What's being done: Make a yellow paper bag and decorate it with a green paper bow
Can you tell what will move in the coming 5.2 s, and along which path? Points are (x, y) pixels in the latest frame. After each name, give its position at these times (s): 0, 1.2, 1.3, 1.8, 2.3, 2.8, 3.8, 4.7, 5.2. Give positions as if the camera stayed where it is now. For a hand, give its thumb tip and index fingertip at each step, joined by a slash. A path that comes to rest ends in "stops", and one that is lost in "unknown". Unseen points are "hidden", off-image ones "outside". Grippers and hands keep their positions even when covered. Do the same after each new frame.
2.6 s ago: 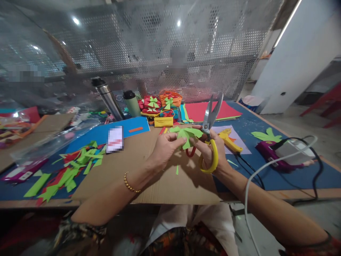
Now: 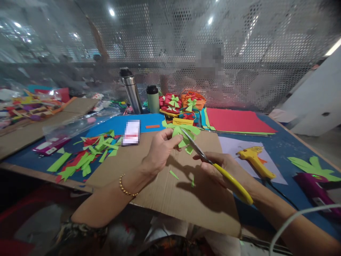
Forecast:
right hand: (195, 162)/(193, 169) (193, 165)/(192, 168) (193, 166)/(193, 168) (193, 165)/(192, 166) (194, 168)/(192, 166) (195, 168)/(199, 176) (197, 164)/(195, 171) (196, 165)/(190, 168) (196, 164)/(189, 167)

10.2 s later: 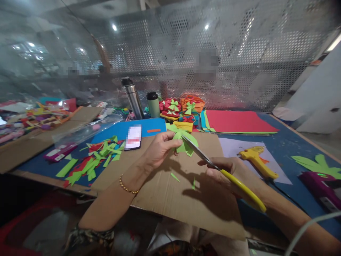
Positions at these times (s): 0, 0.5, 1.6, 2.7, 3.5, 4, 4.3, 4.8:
yellow and red handled scissors: (217, 169) (218, 168) (217, 170) (227, 156) (221, 159) (220, 160) (220, 164) (225, 157)
green paper bow cutout: (182, 138) (184, 138) (185, 140) (199, 155) (200, 149) (199, 156) (197, 153) (183, 143)
left hand: (186, 143)/(182, 144) (188, 145)/(182, 145) (188, 146)/(182, 146) (204, 159)/(202, 159) (208, 160)/(207, 153) unknown
right hand: (198, 171)/(201, 179) (200, 169)/(205, 183) (199, 172)/(206, 182) (203, 157)/(208, 149) (203, 163)/(202, 147) (206, 163)/(201, 143) (203, 164)/(199, 143) (205, 155)/(204, 151)

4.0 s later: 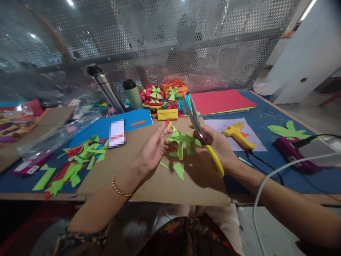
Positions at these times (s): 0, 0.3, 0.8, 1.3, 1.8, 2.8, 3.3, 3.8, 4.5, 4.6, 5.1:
yellow and red handled scissors: (204, 142) (204, 145) (207, 138) (196, 153) (196, 153) stops
green paper bow cutout: (184, 142) (181, 139) (167, 131) (156, 124) (157, 125) (159, 125) (161, 127) stops
right hand: (190, 147)/(184, 129) (188, 148)/(183, 129) (188, 139)/(188, 136) (183, 157)/(188, 160) (183, 156)/(187, 160) (182, 155)/(189, 159) (180, 154)/(188, 159) (182, 154)/(184, 157) (182, 154)/(189, 160) (182, 153)/(192, 161) (181, 152)/(189, 158)

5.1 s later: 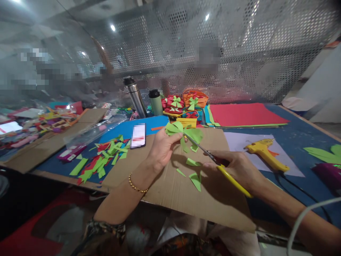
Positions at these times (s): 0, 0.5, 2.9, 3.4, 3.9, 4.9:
yellow and red handled scissors: (216, 163) (216, 163) hidden (208, 144) stops
green paper bow cutout: (184, 133) (184, 133) (184, 133) (171, 124) (163, 121) (192, 146)
bunch of green paper scraps: (193, 162) (193, 162) (193, 162) (185, 160) (175, 158) (150, 154)
left hand: (187, 133)/(181, 129) (186, 134)/(182, 130) (187, 133)/(178, 129) (177, 125)/(169, 120) (174, 121)/(165, 111) unknown

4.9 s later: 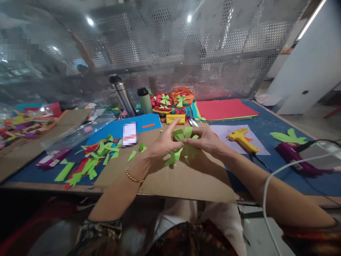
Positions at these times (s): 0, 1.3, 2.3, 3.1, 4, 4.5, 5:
green paper bow cutout: (183, 138) (188, 138) (193, 128) (188, 138) (185, 140) (184, 135) (175, 128)
right hand: (179, 141)/(182, 140) (188, 130)/(196, 137) (193, 125)/(197, 127) (186, 131)/(190, 135) (187, 128)/(191, 136) (195, 126)/(197, 134) (195, 137)/(196, 135)

